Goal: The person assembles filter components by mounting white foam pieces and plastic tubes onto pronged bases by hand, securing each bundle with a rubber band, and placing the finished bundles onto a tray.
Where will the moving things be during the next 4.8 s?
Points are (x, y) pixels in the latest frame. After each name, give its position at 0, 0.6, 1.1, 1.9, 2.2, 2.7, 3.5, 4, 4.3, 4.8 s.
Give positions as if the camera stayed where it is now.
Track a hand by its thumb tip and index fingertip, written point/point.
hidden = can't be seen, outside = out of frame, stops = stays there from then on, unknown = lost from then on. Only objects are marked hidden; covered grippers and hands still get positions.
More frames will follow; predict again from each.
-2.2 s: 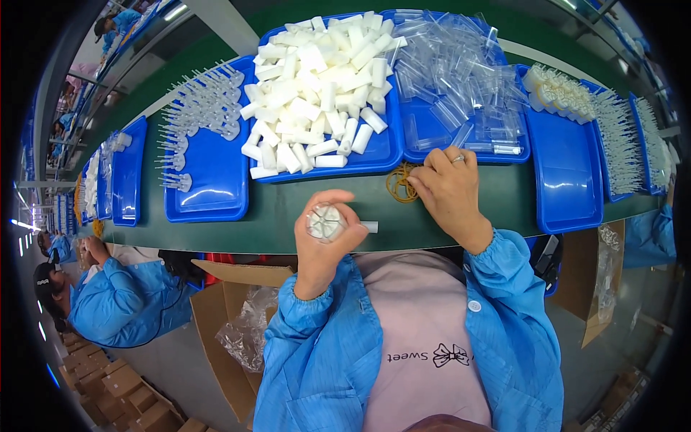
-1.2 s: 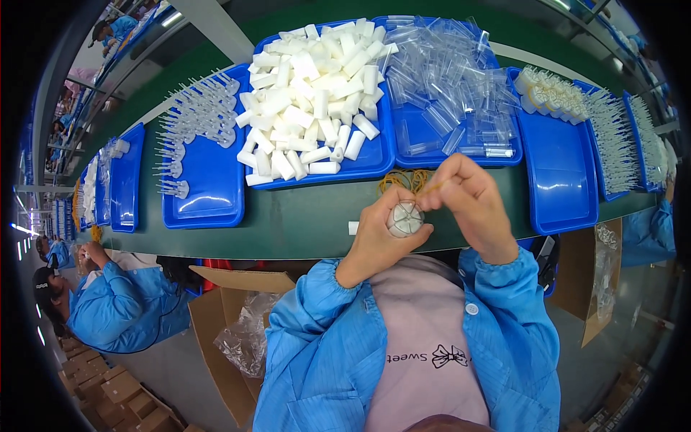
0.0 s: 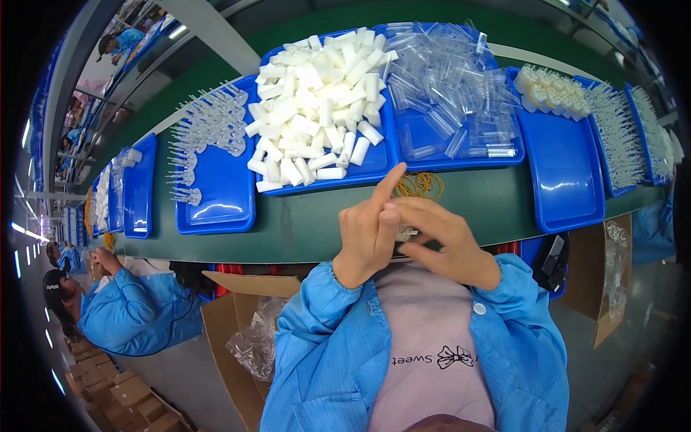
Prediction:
bundle of white foam filters: (406, 232) (564, 128) (576, 130) (574, 122) (587, 125) stops
white foam piece: hidden (375, 238) (363, 225) (364, 225) (370, 225) (442, 206) hidden hidden (417, 128) (417, 128)
translucent pronged base: (191, 197) (191, 197) (191, 197) (191, 197) (191, 197) (191, 197) (182, 193) (191, 213) (259, 249) (391, 261)
white foam piece: hidden hidden hidden hidden hidden hidden hidden hidden (356, 168) (413, 204)
left hand: (397, 208)/(396, 167) (372, 246)/(372, 232) (362, 233)/(360, 221) (369, 232)/(363, 220) (377, 231)/(372, 225) (397, 243)/(385, 197) (193, 200)/(184, 193) (188, 218)/(186, 208) (261, 245)/(254, 239) (374, 255)/(373, 246)
right hand: (409, 246)/(398, 199) (568, 132)/(576, 115) (576, 130)/(588, 124) (576, 118)/(592, 108) (582, 133)/(594, 119) (455, 200)/(450, 196) (408, 116)/(406, 91) (377, 122)/(381, 117) (364, 157)/(356, 154) (422, 190)/(411, 178)

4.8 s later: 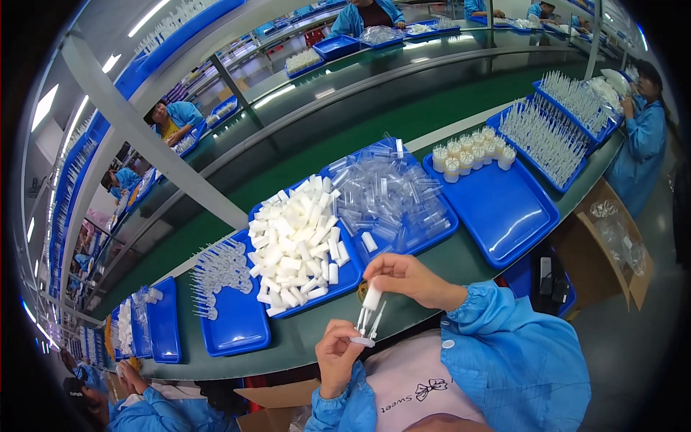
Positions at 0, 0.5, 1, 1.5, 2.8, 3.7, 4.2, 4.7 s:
white foam piece: (369, 242) (369, 242) (369, 242) (369, 242) (357, 250) (361, 265) (356, 275) (375, 289)
translucent pronged base: (365, 336) (380, 306) (347, 330) (346, 329) (340, 317) (346, 313) (345, 316) (363, 324)
white foam piece: (373, 296) (396, 274) (362, 305) (354, 323) (351, 309) (363, 305) (361, 308) (377, 319)
left hand: (361, 340)/(357, 333) (384, 316)/(384, 305) (360, 340)/(350, 327) (357, 338)/(345, 329) (339, 325)/(332, 318) (350, 323)/(346, 314) (349, 325)/(347, 317) (359, 339)/(364, 326)
right hand: (374, 284)/(366, 279) (398, 261)/(398, 257) (365, 297)/(365, 289) (356, 315)/(358, 309) (359, 238)/(353, 235) (360, 250)/(355, 248) (365, 265)/(350, 263) (373, 280)/(369, 286)

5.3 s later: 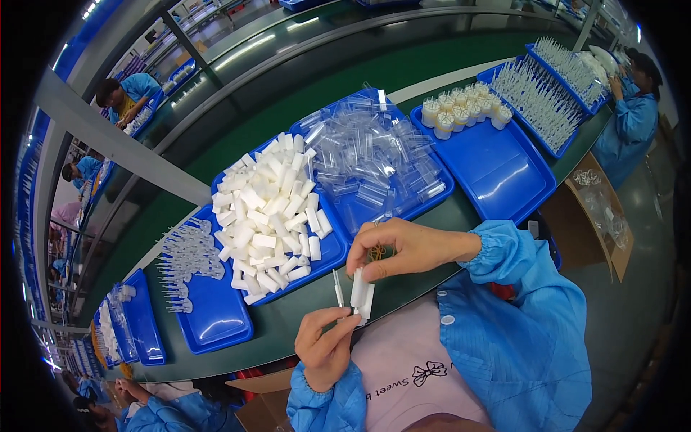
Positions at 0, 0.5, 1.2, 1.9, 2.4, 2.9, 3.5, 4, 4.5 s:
white foam piece: (360, 288) (349, 297) (319, 293) (318, 287) hidden hidden hidden hidden hidden
translucent pronged base: (356, 315) (347, 312) (315, 312) (313, 307) (324, 301) (323, 305) (333, 312) (336, 317) (336, 305)
white foam piece: (367, 300) (362, 298) (329, 295) (327, 289) hidden hidden hidden hidden hidden
white foam piece: hidden hidden hidden hidden (310, 219) (305, 236) (322, 263) (335, 275) (336, 286)
left hand: (351, 325)/(355, 316) (342, 314)/(333, 301) (308, 316)/(302, 305) (301, 312)/(297, 299) (315, 303)/(309, 296) (315, 308)/(309, 300) (325, 311)/(322, 305) (339, 319)/(330, 315) (335, 307)/(324, 298)
right hand: (366, 283)/(356, 274) (350, 284)/(351, 278) (302, 230)/(281, 222) (307, 239)/(299, 230) (306, 214)/(295, 205) (303, 219)/(286, 222) (315, 243)/(316, 257) (332, 263)/(332, 267) (336, 275)/(334, 271)

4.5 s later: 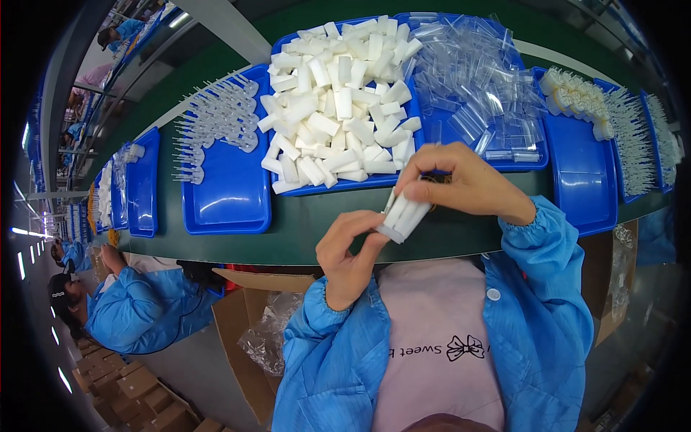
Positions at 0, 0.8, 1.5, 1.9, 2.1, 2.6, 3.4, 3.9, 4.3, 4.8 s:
translucent pronged base: (392, 232) (382, 226) (390, 235) (392, 235) (388, 236) (394, 236) (384, 224) (386, 239) (398, 245) (405, 252)
white foam piece: hidden (400, 149) (410, 156) (399, 213) (395, 220) (404, 213) hidden hidden hidden hidden
white foam piece: hidden hidden hidden hidden hidden hidden (377, 151) (391, 153) (404, 183) (409, 226)
left hand: (386, 233)/(379, 217) (374, 229)/(372, 217) (380, 241)/(386, 230) (385, 240)/(394, 233) (380, 237)/(372, 223) (389, 236)/(380, 216) (373, 227)/(373, 217) (373, 241)/(375, 231) (381, 257)/(400, 245) (398, 254)/(389, 243)
right hand: (411, 197)/(406, 191) (409, 131)/(401, 132) (416, 136)/(409, 144) (397, 201)/(401, 200) (401, 206)/(400, 203) (419, 210)/(404, 203) (389, 136)/(376, 140) (401, 139)/(382, 146) (408, 164)/(394, 176) (421, 224)/(411, 215)

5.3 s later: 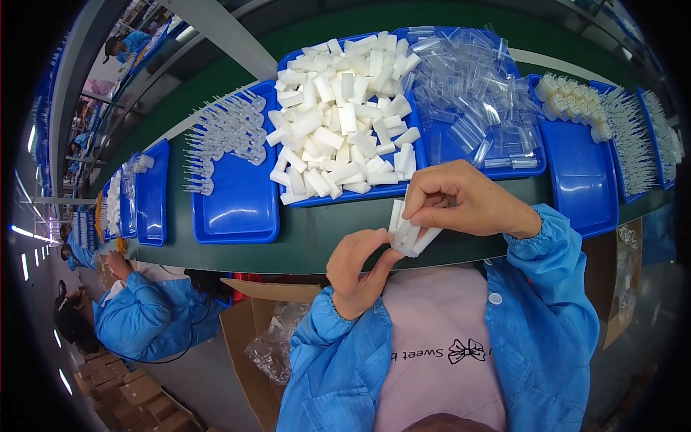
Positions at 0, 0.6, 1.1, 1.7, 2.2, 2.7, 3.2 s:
translucent pronged base: (403, 248) (392, 235) (403, 234) (411, 244) (416, 247) stops
white foam piece: (406, 232) (387, 211) hidden hidden hidden hidden hidden
clear plastic tube: hidden hidden hidden (452, 153) (448, 175) (461, 164) (459, 184)
left hand: (400, 251)/(383, 233) (384, 238)/(367, 219) (394, 239)/(380, 221) (412, 249)/(402, 229) (410, 256)/(411, 235) (407, 257)/(404, 234) (406, 254)/(405, 230)
right hand: (415, 225)/(413, 220) (432, 156)/(436, 135) (444, 159)/(447, 146) (460, 138)/(456, 135) (458, 162)/(453, 154) (473, 140)/(465, 141) (466, 162)/(457, 158)

